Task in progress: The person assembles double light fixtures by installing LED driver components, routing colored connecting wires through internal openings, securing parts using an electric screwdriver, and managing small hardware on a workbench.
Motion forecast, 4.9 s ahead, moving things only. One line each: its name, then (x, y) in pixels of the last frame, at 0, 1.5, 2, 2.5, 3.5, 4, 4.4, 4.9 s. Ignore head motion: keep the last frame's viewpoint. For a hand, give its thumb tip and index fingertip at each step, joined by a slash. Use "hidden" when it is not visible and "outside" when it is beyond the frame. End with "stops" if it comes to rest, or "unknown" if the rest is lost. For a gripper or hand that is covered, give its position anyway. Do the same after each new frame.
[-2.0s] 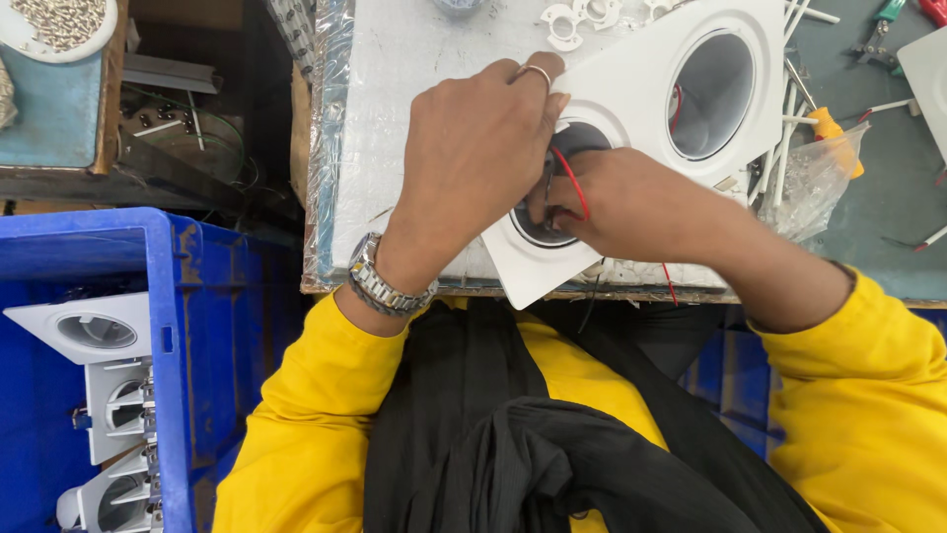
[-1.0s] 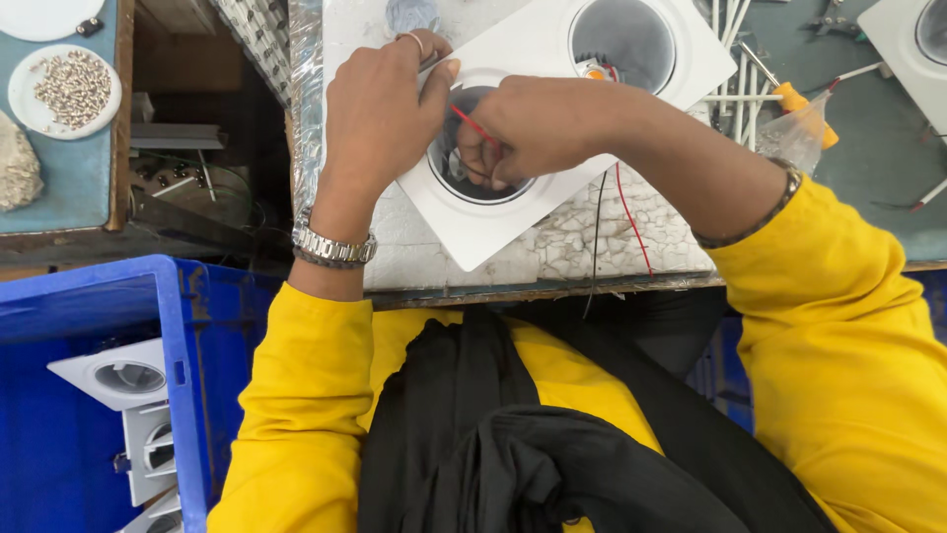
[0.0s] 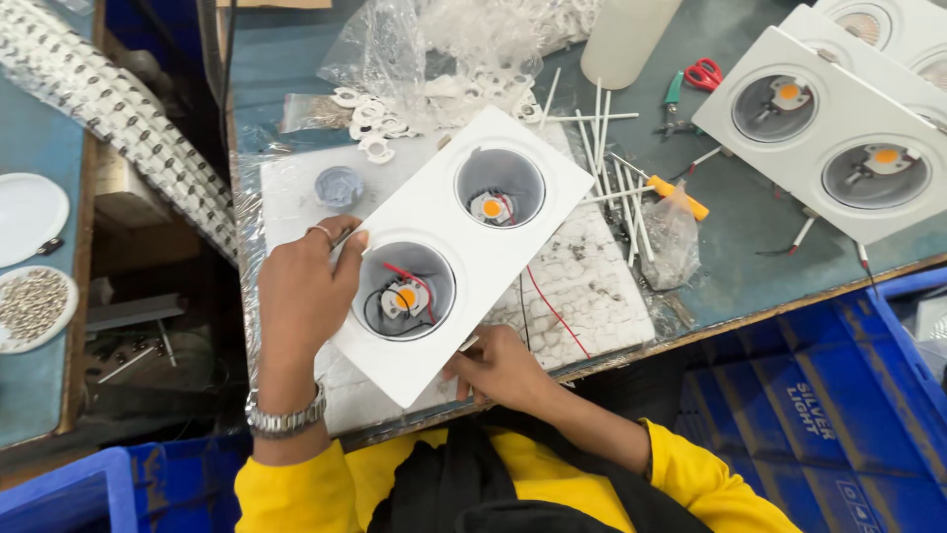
white double light fixture with wires: (453, 241) (451, 245) (448, 249) (438, 255) (447, 263) (471, 273) (485, 241) (479, 237)
left hand: (360, 236)/(351, 230) (368, 234)/(353, 226) (379, 254)/(345, 237) (358, 261)/(337, 242) (364, 259)/(349, 232) (390, 259)/(376, 231) (412, 219)/(391, 214) (436, 221)/(385, 230)
right hand: (447, 364)/(449, 366) (472, 518)/(477, 507) (444, 379)/(454, 364) (466, 419)/(483, 422) (519, 454)/(528, 451) (497, 396)/(472, 357) (439, 349)/(441, 304) (447, 347)/(437, 300)

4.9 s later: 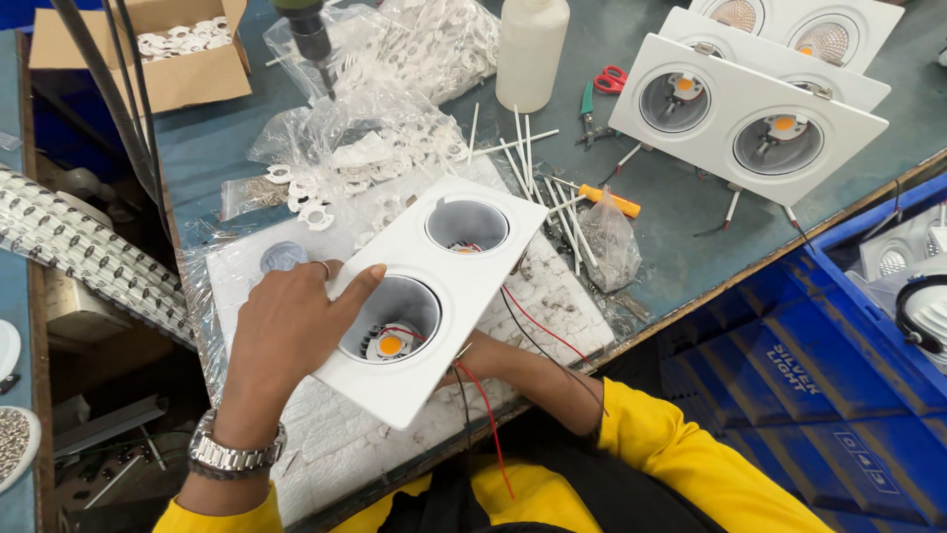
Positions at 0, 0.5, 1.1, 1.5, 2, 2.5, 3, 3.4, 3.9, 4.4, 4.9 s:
white double light fixture with wires: (431, 277) (412, 286) (390, 289) (416, 303) (453, 325) (410, 289) (392, 282) (401, 281) (392, 291) (403, 285) (374, 304)
left hand: (380, 271)/(336, 288) (346, 285)/(323, 274) (327, 301)/(321, 297) (348, 305)/(331, 290) (387, 309)/(363, 284) (321, 313)/(305, 303) (441, 378)/(451, 373) (452, 382)/(462, 383) (446, 390)/(455, 386) (416, 402)/(420, 393) (444, 396)/(446, 395)
right hand: (423, 390)/(404, 345) (411, 378)/(392, 348) (417, 345)/(408, 358) (428, 372)/(414, 366) (458, 393)/(454, 392) (420, 360)/(416, 371) (469, 400)/(471, 411) (554, 368)/(539, 359) (431, 277)/(427, 260) (452, 266)/(448, 260) (440, 273)/(436, 264)

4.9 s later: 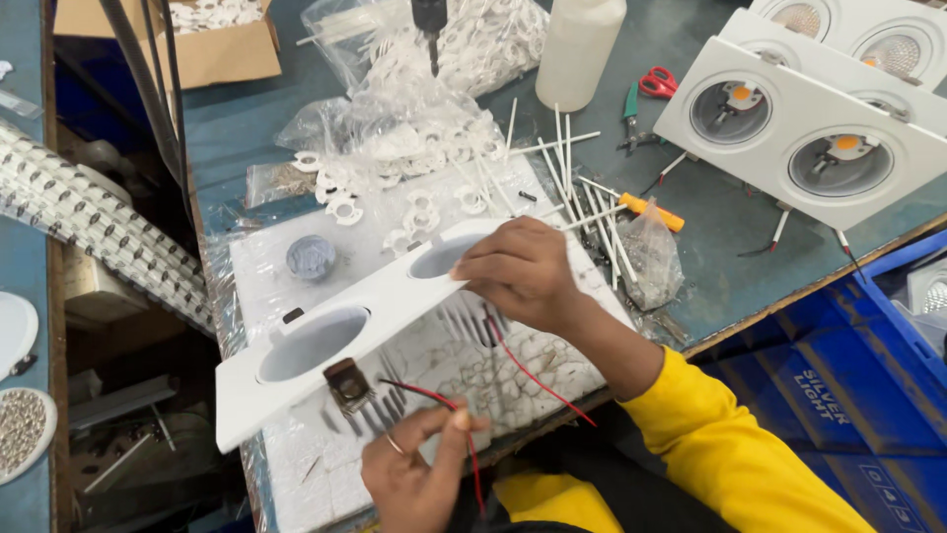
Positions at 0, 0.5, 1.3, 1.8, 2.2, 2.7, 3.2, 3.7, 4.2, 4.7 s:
white double light fixture with wires: (392, 308) (378, 326) (376, 309) (379, 293) (363, 303) stops
white wire sleeve tube: (584, 221) (584, 221) (552, 230) (547, 249) (494, 388) (505, 384) (503, 384) (502, 385) (503, 385) (516, 396)
left hand: (460, 410)/(462, 408) (446, 400)/(442, 403) (446, 363)/(452, 369) (407, 457)/(414, 449) (395, 375)/(386, 373) (402, 361)/(389, 359) (405, 368)/(394, 365) (402, 368)/(391, 361) (433, 384)/(424, 381) (417, 370)/(454, 378)
right hand: (466, 279)/(463, 271) (438, 312)/(430, 307) (536, 240)/(535, 233) (554, 258)/(550, 245) (494, 382)/(484, 371) (502, 384)/(495, 369) (500, 382)/(493, 368) (499, 384)/(493, 370) (499, 387)/(491, 372) (494, 393)/(490, 379)

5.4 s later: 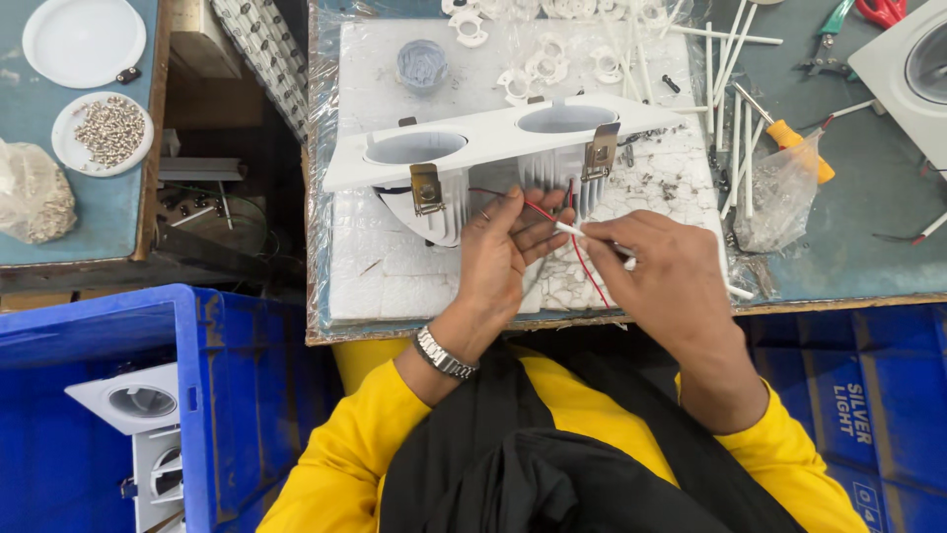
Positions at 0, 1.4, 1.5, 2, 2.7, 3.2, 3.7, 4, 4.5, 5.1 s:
white double light fixture with wires: (493, 141) (500, 143) (498, 142) (536, 209) (542, 226) (534, 235) (529, 240) (526, 240) (531, 253) (499, 178)
white wire sleeve tube: (651, 261) (546, 217) (544, 217) hidden hidden hidden (571, 323) (581, 326) (585, 296) (591, 256)
left hand: (513, 193)/(535, 199) (436, 165)/(410, 169) (441, 173)/(412, 169) (457, 326)/(447, 276) (448, 284)/(440, 267) (447, 253)/(437, 261) (451, 254)/(436, 267) (451, 255)/(434, 268) (602, 158)/(566, 93) (577, 92)/(557, 97)
right hand: (584, 244)/(586, 233) (491, 203)/(488, 195) (488, 204)/(486, 195) (541, 286)/(538, 266) (530, 295)/(525, 272) (573, 326)/(562, 329) (620, 347)/(617, 359) (637, 354)/(635, 371) (620, 327)/(617, 317) (600, 254)/(578, 245)

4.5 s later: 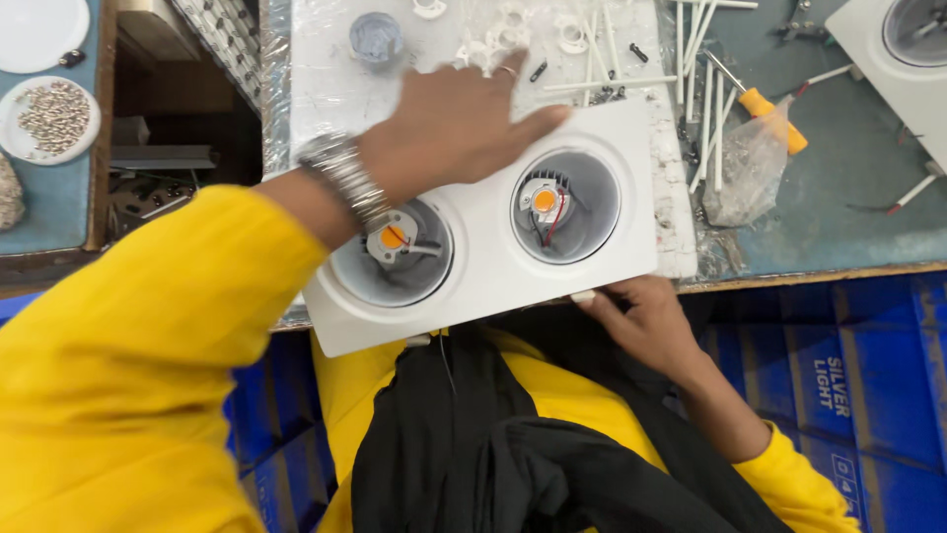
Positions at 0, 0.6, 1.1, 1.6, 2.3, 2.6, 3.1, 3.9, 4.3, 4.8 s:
white double light fixture with wires: (481, 225) (450, 148) (449, 151) (446, 158) (484, 160) (493, 144) (501, 131) stops
white wire sleeve tube: (530, 265) (526, 223) (513, 233) (513, 238) (542, 234) (525, 213) (527, 198) stops
white wire sleeve tube: (610, 83) (610, 83) (610, 83) (610, 83) (610, 83) (610, 83) (610, 83) (610, 83) (617, 72) (758, 223)
left hand: (550, 121)/(512, 55) (526, 54)/(510, 63) (550, 58)/(522, 44) (561, 77)/(531, 55) (586, 111)/(551, 85) (577, 113)/(582, 56) (608, 236)/(598, 240) (632, 288)/(628, 293) (633, 284)/(630, 289) (647, 204)/(643, 200)
right hand: (584, 299)/(581, 289) (558, 225)/(537, 217) (497, 232)/(562, 166) (524, 237)/(534, 177) (626, 202)/(598, 199) (601, 196)/(596, 205) (614, 228)/(606, 238) (689, 114)/(688, 108) (585, 81)/(585, 76) (756, 224)/(759, 211)

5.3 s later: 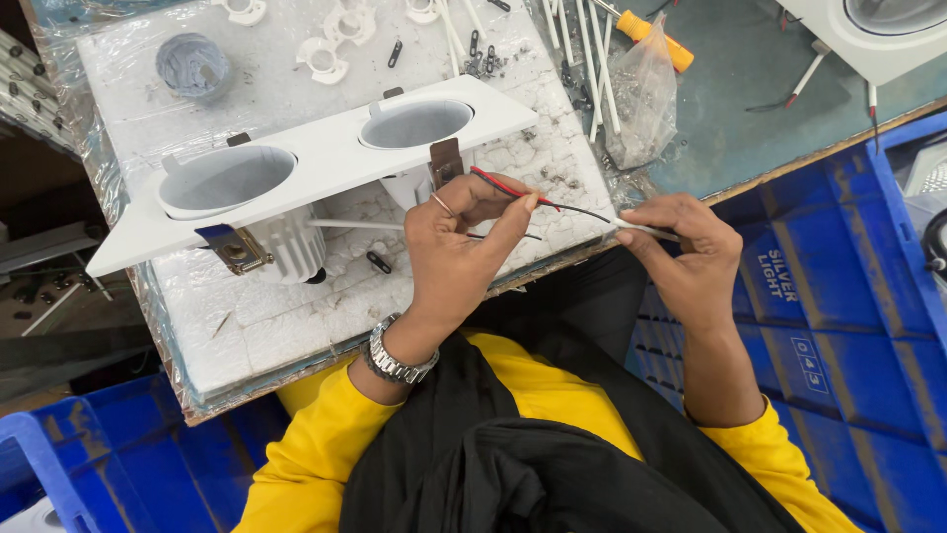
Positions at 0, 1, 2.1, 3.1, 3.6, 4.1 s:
white double light fixture with wires: (330, 160) (330, 160) (330, 160) (330, 160) (330, 160) (358, 161)
white wire sleeve tube: (654, 232) (643, 241) (632, 246) (643, 246) (685, 195) (619, 182)
left hand: (528, 203)/(521, 199) (537, 213)/(534, 206) (545, 224)/(541, 213) (560, 224)/(577, 214) (504, 169)/(548, 143) (342, 266)/(345, 186)
right hand: (621, 234)/(630, 214) (608, 241)/(612, 220) (599, 237)/(593, 222) (607, 242)/(615, 228) (585, 202)/(581, 188) (516, 201)/(520, 182)

